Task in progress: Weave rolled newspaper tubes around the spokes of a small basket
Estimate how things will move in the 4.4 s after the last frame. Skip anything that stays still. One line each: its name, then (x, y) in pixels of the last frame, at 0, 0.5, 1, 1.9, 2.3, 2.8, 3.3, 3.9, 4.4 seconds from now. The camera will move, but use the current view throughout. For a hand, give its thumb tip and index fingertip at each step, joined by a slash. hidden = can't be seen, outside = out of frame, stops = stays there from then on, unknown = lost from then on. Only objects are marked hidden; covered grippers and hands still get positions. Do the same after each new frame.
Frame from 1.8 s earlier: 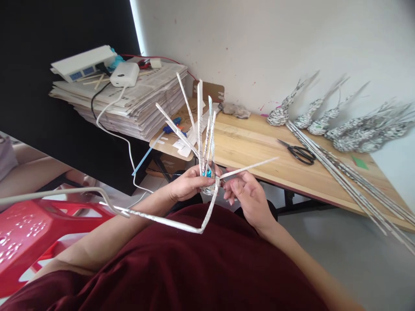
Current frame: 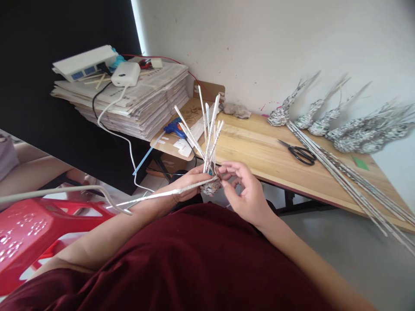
left hand: (218, 178)/(220, 175) (222, 180)/(219, 174) (223, 179)/(217, 175) (218, 175)/(217, 172) (218, 176)/(218, 174) (222, 179)/(220, 176) (223, 180)/(220, 179) (226, 183)/(220, 177) (227, 190)/(221, 178)
right hand: (222, 182)/(220, 164) (235, 165)/(236, 170) (236, 170)/(226, 174) (249, 179)/(235, 181) (255, 185)/(238, 186) (222, 180)/(222, 178) (225, 179)/(224, 182) (224, 180)/(222, 182) (220, 182)/(222, 185)

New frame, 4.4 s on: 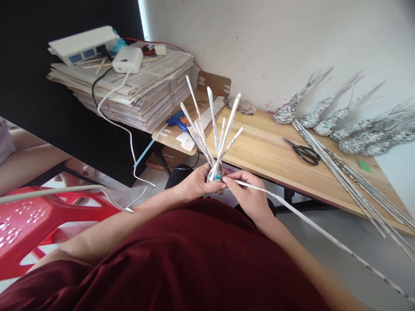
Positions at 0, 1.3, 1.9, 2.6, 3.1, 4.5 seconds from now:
left hand: (232, 187)/(225, 175) (228, 189)/(224, 184) (224, 181)/(222, 182) (223, 181)/(224, 183) (225, 186)/(230, 182) (223, 182)/(223, 183)

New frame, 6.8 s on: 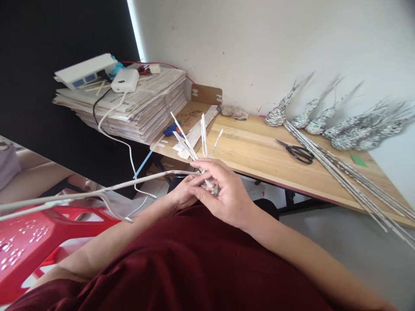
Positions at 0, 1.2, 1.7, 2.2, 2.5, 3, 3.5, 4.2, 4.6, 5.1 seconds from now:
small woven newspaper basket with spokes: (207, 180) (207, 178) (207, 179) (206, 178) (207, 178) (209, 180) (209, 184) (213, 202) (216, 198) (218, 199)
right hand: (194, 188)/(189, 167) (218, 178)/(218, 181) (215, 179)/(210, 183) (213, 189)/(206, 178) (214, 192)/(209, 182) (220, 188)/(216, 179) (216, 186)/(215, 185) (217, 201)/(210, 196) (219, 192)/(213, 182) (220, 191)/(219, 185)

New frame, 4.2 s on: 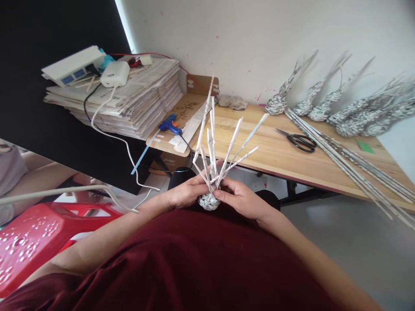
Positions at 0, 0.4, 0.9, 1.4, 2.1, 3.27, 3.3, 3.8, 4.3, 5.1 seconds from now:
small woven newspaper basket with spokes: (209, 194) (212, 190) (214, 191) (215, 198) (215, 198) (214, 200) (214, 200) (215, 200) (215, 200) (215, 182)
left hand: (219, 191)/(224, 164) (217, 179)/(219, 170) (215, 181)/(215, 174) (214, 189)/(218, 187) (211, 194)/(211, 192) (214, 196)/(209, 195) (214, 196)/(208, 195) (215, 198)/(210, 195) (215, 195)/(210, 191) (219, 193)/(205, 169)
right hand: (213, 194)/(206, 188) (215, 184)/(210, 175) (217, 183)/(215, 177) (213, 194)/(213, 185) (214, 190)/(213, 183) (212, 191)/(209, 187) (212, 191)/(209, 187) (213, 191)/(209, 186) (217, 196)/(209, 188) (221, 177)/(220, 173)

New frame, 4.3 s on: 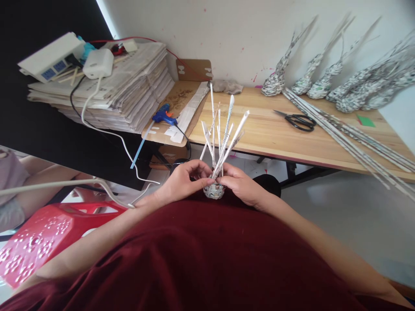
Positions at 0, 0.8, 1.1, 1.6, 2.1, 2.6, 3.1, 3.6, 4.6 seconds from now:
small woven newspaper basket with spokes: (215, 185) (213, 168) (215, 163) (212, 163) (210, 164) (211, 166) stops
left hand: (215, 180)/(209, 177) (218, 178)/(203, 156) (226, 174)/(226, 156) (222, 171)/(224, 150) (221, 171)/(223, 149) (221, 175)/(223, 156) (221, 175)/(224, 157) (222, 175)/(227, 156) (224, 175)/(224, 165)
right hand: (217, 181)/(208, 174) (219, 163)/(218, 159) (220, 154)/(216, 156) (221, 168)/(219, 160) (220, 169)/(218, 162) (220, 173)/(219, 168) (221, 169)/(220, 171) (221, 172)/(220, 171) (220, 163)/(220, 162)

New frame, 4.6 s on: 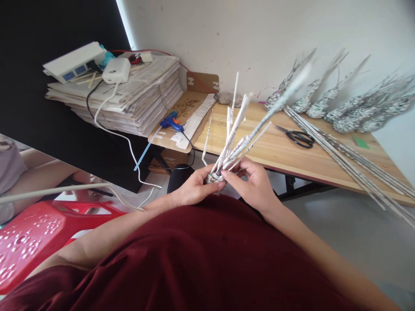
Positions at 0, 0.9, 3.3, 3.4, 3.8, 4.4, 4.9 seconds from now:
small woven newspaper basket with spokes: (216, 175) (217, 173) (82, 127) (79, 124) (96, 119) (159, 128) (166, 140)
blue hot glue gun: (171, 122) (171, 122) hidden hidden (255, 95) (222, 140) (207, 137)
left hand: (227, 184)/(227, 175) (227, 181)/(227, 175) (79, 133)/(105, 110) (73, 129)/(101, 107) (97, 119)/(113, 99) (173, 134)/(159, 121) (180, 149)/(164, 136)
right hand: (224, 172)/(224, 171) (225, 167)/(227, 168) (173, 126)/(171, 117) unknown

